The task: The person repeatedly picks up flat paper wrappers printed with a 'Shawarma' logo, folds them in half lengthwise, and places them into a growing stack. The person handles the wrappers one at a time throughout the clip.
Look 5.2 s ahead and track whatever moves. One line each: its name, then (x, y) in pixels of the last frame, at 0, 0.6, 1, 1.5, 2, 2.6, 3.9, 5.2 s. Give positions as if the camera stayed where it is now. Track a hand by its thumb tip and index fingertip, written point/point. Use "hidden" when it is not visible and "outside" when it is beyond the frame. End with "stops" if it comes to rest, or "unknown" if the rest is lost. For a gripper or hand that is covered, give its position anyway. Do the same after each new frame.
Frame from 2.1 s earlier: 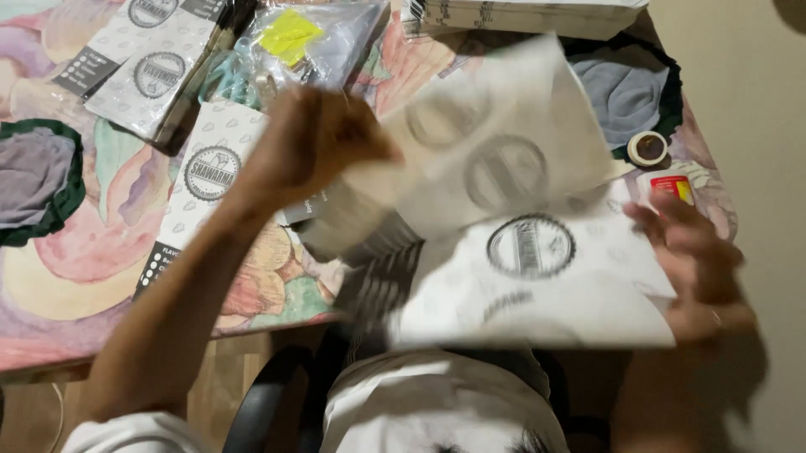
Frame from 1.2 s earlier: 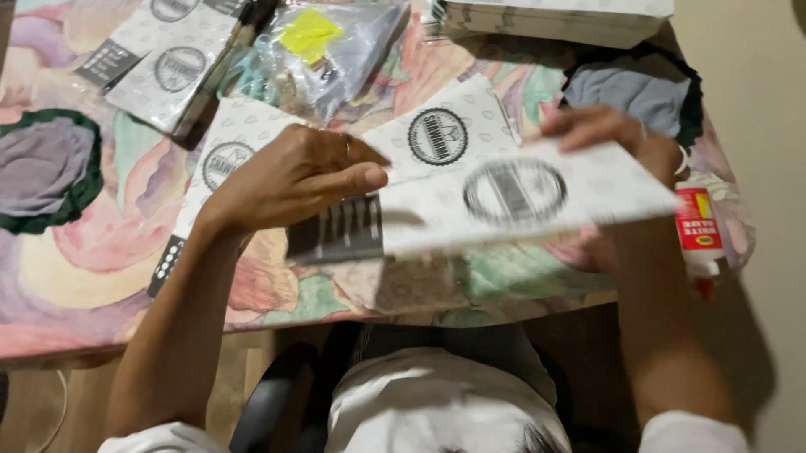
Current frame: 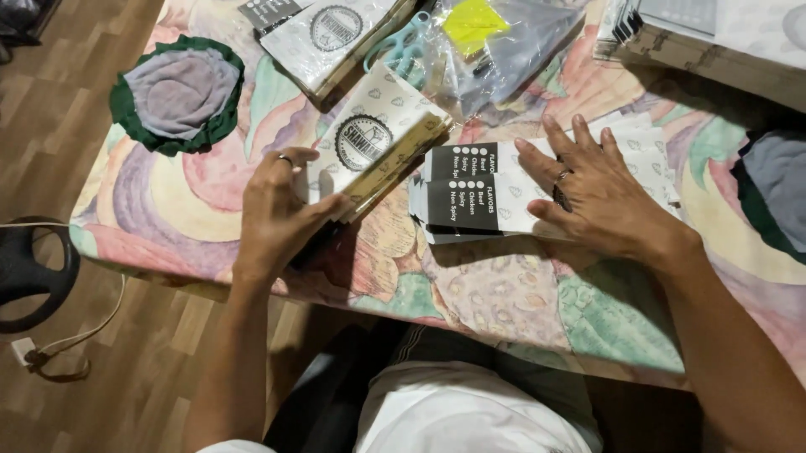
bunch of Shawarma paper wrappers: (353, 157) (518, 210) (567, 273) (697, 434) (587, 333) (617, 320) (602, 329) (677, 442)
Shawarma paper wrapper: hidden hidden (585, 225) (582, 177) (572, 180) (572, 180) hidden hidden
Shawarma paper wrapper: hidden hidden hidden hidden (608, 296) (619, 288) (569, 171) hidden
Shawarma paper wrapper: hidden hidden hidden hidden hidden hidden (609, 290) (587, 177)
left hand: (353, 196)/(315, 159) (412, 236)/(407, 223) (491, 270)/(472, 251) (529, 117)/(532, 111) (585, 292)/(539, 300) (558, 302)/(543, 290) (565, 288)/(559, 278) (546, 111)/(536, 133)
right hand: (528, 206)/(516, 143) (623, 241)/(694, 131) (680, 266)/(725, 260) outside (680, 286)/(709, 282) (689, 327)/(803, 303) (696, 283)/(731, 288) outside/(794, 393)

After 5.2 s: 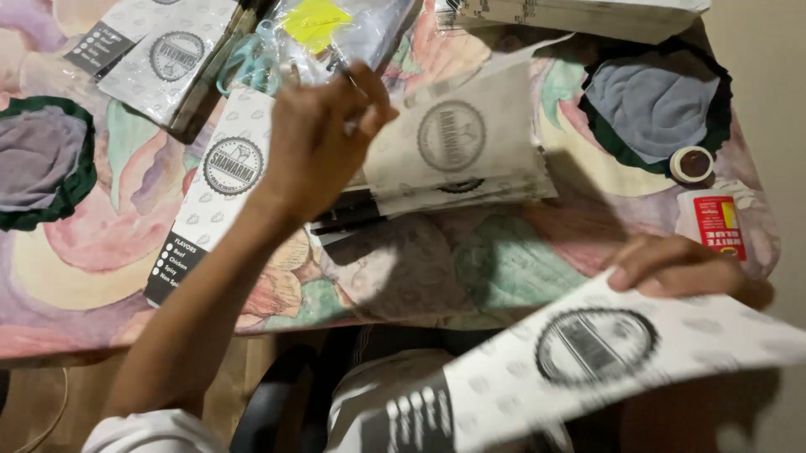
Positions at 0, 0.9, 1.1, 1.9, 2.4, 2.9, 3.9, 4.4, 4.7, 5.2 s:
bunch of Shawarma paper wrappers: (567, 365) (497, 275) (497, 285) (502, 287) (491, 285) (544, 355) (486, 283) (483, 275) (486, 272) (556, 330)
Shawarma paper wrapper: hidden (497, 242) (491, 241) (411, 141) (411, 141) hidden hidden hidden hidden hidden
Shawarma paper wrapper: hidden hidden hidden hidden (491, 254) (427, 179) (418, 146) (418, 146) (418, 146) hidden
Shawarma paper wrapper: hidden hidden hidden hidden hidden hidden (487, 254) (474, 232) (481, 225) (426, 147)
left hand: (382, 92)/(380, 115) (445, 276)/(427, 266) (441, 271)/(417, 268) (434, 206)/(391, 238) (441, 289)/(424, 279) (381, 145)/(384, 147) (434, 271)/(423, 265) (428, 255)/(398, 256) (431, 247)/(368, 243) (389, 133)/(389, 135)
right hand: (715, 321)/(650, 290) (573, 270)/(660, 207) (570, 271)/(606, 205) (570, 252)/(581, 230) (566, 270)/(639, 205) (615, 276)/(644, 276) (556, 251)/(603, 194) (566, 278)/(613, 217) (577, 264)/(635, 272) (714, 295)/(666, 263)

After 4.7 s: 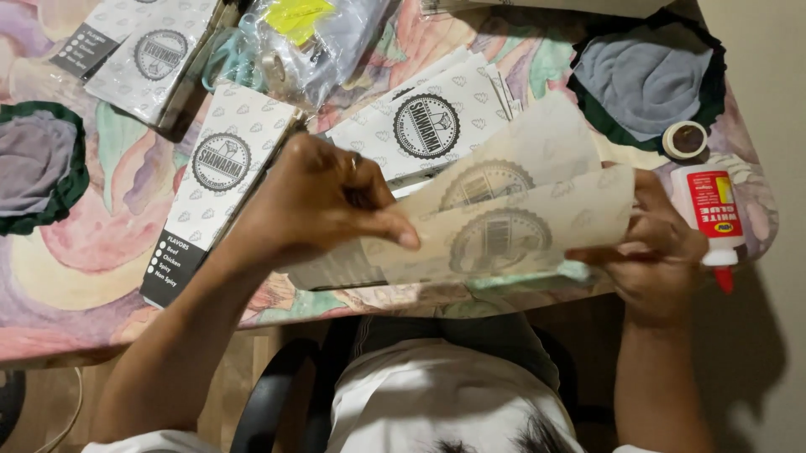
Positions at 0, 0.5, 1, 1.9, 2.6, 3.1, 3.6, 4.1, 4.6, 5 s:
bunch of Shawarma paper wrappers: (479, 262) (549, 318) (492, 268) (510, 284) hidden hidden hidden hidden hidden hidden
Shawarma paper wrapper: (466, 214) (413, 137) (396, 130) (396, 130) (396, 130) hidden hidden hidden hidden hidden
Shawarma paper wrapper: hidden hidden (491, 231) (508, 240) (473, 244) (401, 137) (391, 132) (395, 139) (398, 125) (408, 130)
Shawarma paper wrapper: hidden hidden hidden hidden (500, 332) (547, 413) (444, 251) stops
left hand: (415, 238)/(351, 236) (375, 125)/(376, 127) (428, 252)/(430, 244) (386, 116)/(369, 118) (390, 238)/(420, 238) (354, 69)/(357, 84) (357, 70)/(362, 51) (383, 111)/(401, 36) (297, 140)/(325, 69) (293, 138)/(311, 121)
right hand: (569, 250)/(629, 255) (707, 276)/(659, 245) (566, 212)/(586, 199) (724, 281)/(693, 266) (669, 292)/(656, 284) outside/(702, 395) (519, 198)/(533, 197) (512, 111)/(496, 15) (501, 97)/(510, 49) (508, 83)/(520, 71)

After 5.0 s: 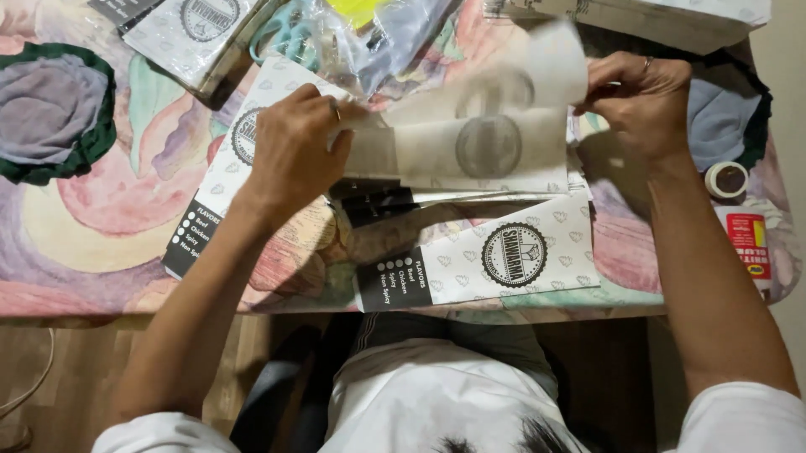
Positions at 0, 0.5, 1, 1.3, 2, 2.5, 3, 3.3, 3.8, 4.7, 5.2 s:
Shawarma paper wrapper: (460, 132) (465, 154) (461, 153) (461, 153) hidden hidden hidden hidden hidden hidden hidden
Shawarma paper wrapper: (481, 259) (481, 259) (483, 263) (483, 268) (451, 163) (457, 159) (457, 159) (457, 159) hidden hidden hidden
bunch of Shawarma paper wrappers: hidden (248, 167) (248, 167) (248, 167) (248, 167) (248, 167) (231, 154) (378, 139) (492, 227) (508, 300) (509, 288)
Shawarma paper wrapper: hidden hidden hidden hidden hidden hidden hidden hidden (481, 167) (454, 143) (454, 143)
left hand: (342, 123)/(363, 108) (413, 179)/(414, 118) (461, 266)/(451, 243) (442, 259)/(457, 223) (432, 168)/(417, 111) (290, 200)/(222, 135) (175, 132)/(170, 139) (241, 178)/(194, 168) (408, 165)/(360, 172) (492, 252)/(473, 266) (484, 289)/(463, 280)
right hand: (563, 98)/(579, 88) (519, 170)/(500, 125) (511, 258)/(497, 222) (520, 244)/(494, 224) (465, 158)/(444, 103) (473, 152)/(459, 88) (489, 159)/(477, 109) (520, 159)/(602, 21) (653, 239)/(640, 249) (589, 228)/(602, 217) (590, 272)/(657, 226)

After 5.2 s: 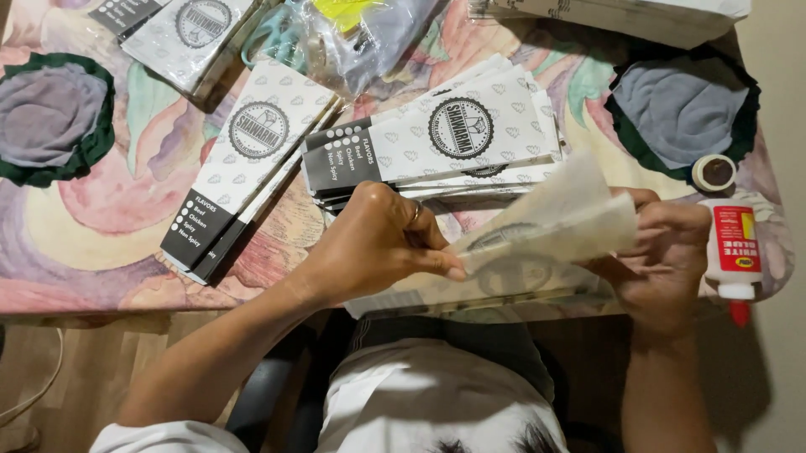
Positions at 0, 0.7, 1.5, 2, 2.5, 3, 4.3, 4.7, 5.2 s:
bunch of Shawarma paper wrappers: (491, 279) (537, 333) (507, 283) (528, 333) (522, 300) (508, 282) (514, 287) (513, 284) (586, 391)
Shawarma paper wrapper: (497, 245) (470, 139) (438, 131) (438, 131) hidden hidden hidden hidden hidden
Shawarma paper wrapper: hidden hidden (514, 252) (476, 189) (441, 134) (439, 136) hidden hidden hidden
Shawarma paper wrapper: hidden hidden hidden hidden hidden (507, 253) (439, 127) (439, 127) hidden
Shawarma paper wrapper: hidden hidden hidden hidden hidden hidden (516, 239) (513, 244) (458, 128)
left hand: (465, 280)/(445, 272) (437, 70)/(415, 113) (471, 274)/(456, 262) (429, 134)/(423, 131) (448, 162)/(419, 151) (467, 271)/(459, 256) (480, 249)/(438, 259) (467, 277)/(450, 263) (388, 62)/(405, 55)
right hand: (576, 265)/(640, 217) (671, 316)/(636, 287) (581, 250)/(644, 198) (718, 315)/(686, 208) (620, 275)/(602, 264) (578, 256)/(637, 203) (589, 239)/(611, 213) (590, 262)/(668, 213) (772, 341)/(715, 303)

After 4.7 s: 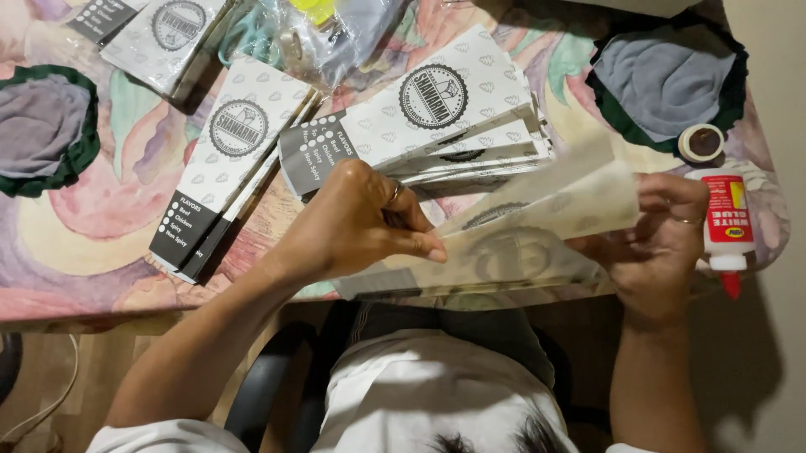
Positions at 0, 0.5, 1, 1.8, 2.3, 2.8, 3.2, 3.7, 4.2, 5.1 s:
bunch of Shawarma paper wrappers: (491, 267) (564, 369) (514, 292) (479, 319) (510, 267) (499, 246) (493, 262) (530, 281) (493, 270) (550, 316)
Shawarma paper wrapper: (491, 226) (428, 112) (428, 112) (416, 102) (425, 133) (425, 133) (425, 133) hidden hidden hidden
Shawarma paper wrapper: hidden hidden hidden hidden (510, 217) (505, 217) (483, 208) (430, 128) (412, 123) hidden
Shawarma paper wrapper: hidden hidden hidden hidden hidden hidden hidden hidden (492, 226) (425, 114)
left hand: (445, 261)/(428, 249) (352, 50)/(369, 41) (399, 78)/(391, 53) (370, 66)/(386, 39) (427, 143)/(421, 155) (436, 236)/(419, 234) (428, 217)/(401, 214) (405, 134)/(396, 118) (437, 241)/(436, 234) (385, 59)/(382, 69)
right hand: (574, 242)/(649, 186) (748, 308)/(691, 273) (605, 242)/(614, 233) (517, 216)/(504, 147) (622, 195)/(686, 110) (601, 231)/(656, 174) (690, 244)/(654, 187) (676, 279)/(647, 248) (579, 214)/(598, 203) (684, 299)/(672, 261)

